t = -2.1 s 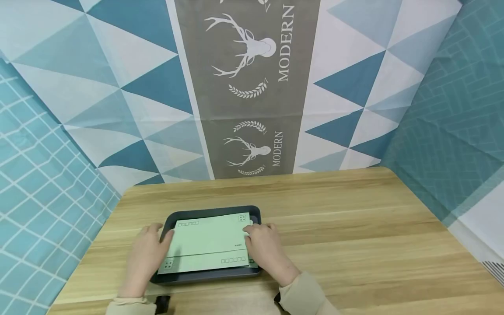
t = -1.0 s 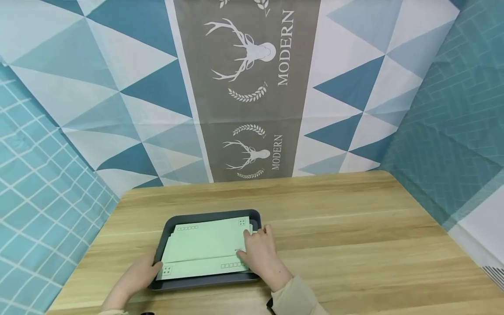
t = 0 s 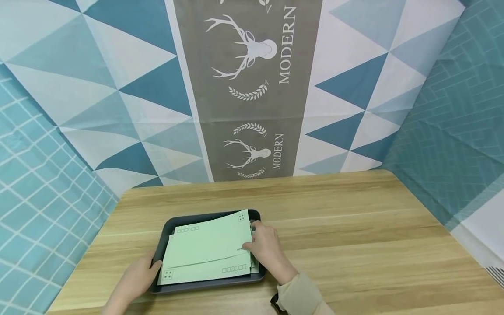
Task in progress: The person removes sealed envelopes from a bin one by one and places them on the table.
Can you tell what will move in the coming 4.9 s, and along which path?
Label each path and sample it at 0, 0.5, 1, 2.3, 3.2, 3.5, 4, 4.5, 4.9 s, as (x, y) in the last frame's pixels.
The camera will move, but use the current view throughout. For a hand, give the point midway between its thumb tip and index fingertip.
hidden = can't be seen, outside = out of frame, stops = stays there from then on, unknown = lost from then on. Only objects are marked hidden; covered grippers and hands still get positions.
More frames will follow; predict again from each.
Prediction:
light green envelope: (209, 240) (213, 239) (211, 242) (221, 206) (221, 193) (221, 200) (217, 204) (204, 218) (204, 218)
right hand: (243, 237) (245, 240) (245, 237) (256, 211) (253, 197) (250, 202) (248, 205) (256, 206) (250, 232)

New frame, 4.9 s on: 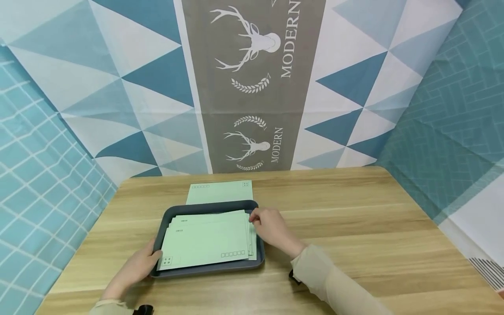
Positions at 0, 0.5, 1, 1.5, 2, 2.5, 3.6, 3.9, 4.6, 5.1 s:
light green envelope: (205, 243) (205, 243) (205, 247) (206, 246) (211, 236) (221, 231) (224, 216) (234, 201) (255, 181) (268, 177)
right hand: (249, 222) (234, 243) (235, 236) (236, 232) (242, 223) (248, 215) (257, 208) (266, 199) (284, 186) (296, 182)

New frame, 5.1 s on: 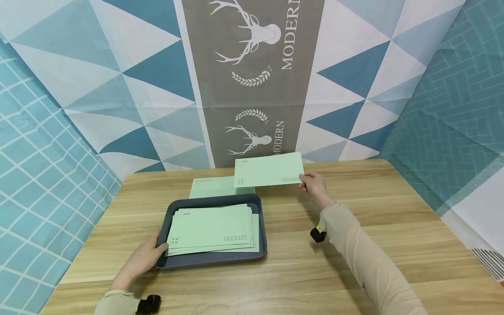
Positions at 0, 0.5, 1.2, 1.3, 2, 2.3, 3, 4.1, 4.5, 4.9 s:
light green envelope: (269, 171) (276, 171) (287, 177) (288, 179) (287, 183) stops
right hand: (297, 176) (305, 176) (316, 181) (316, 182) (315, 184) (314, 185) (314, 189) (307, 190) (291, 196) (273, 206)

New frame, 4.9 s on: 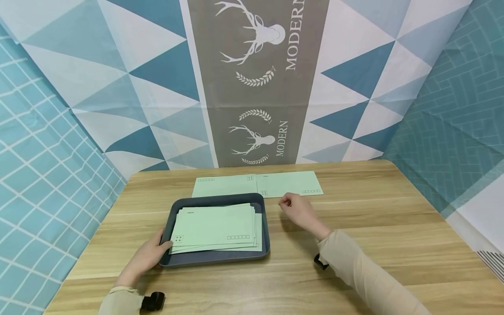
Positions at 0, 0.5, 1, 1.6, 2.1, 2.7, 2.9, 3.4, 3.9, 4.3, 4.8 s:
right hand: (276, 206) (256, 218) (244, 225) (240, 232) (241, 233) (244, 224) (245, 221) (242, 224) (240, 231) (238, 221) (243, 215)

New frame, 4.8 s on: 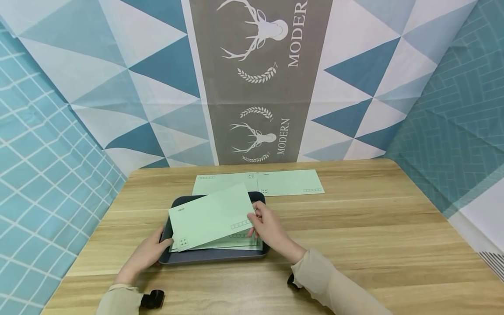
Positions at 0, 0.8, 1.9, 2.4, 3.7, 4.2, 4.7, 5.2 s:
light green envelope: (213, 217) (242, 195) (286, 189) (304, 189) (303, 208) stops
right hand: (243, 214) (275, 197) (320, 194) (339, 194) (334, 211) (333, 215) (332, 219) (332, 220)

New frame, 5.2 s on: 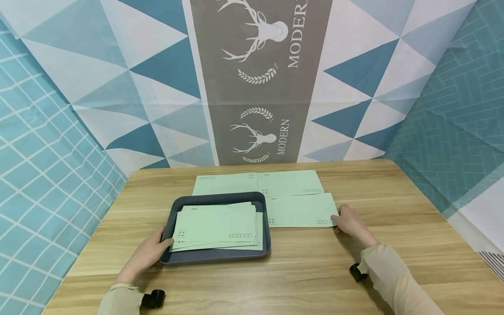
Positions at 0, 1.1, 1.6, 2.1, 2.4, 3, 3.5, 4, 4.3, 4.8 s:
right hand: (332, 220) (335, 218) (332, 219) (332, 221) (333, 220) (333, 220) (326, 216) (286, 211) (258, 214) (246, 219)

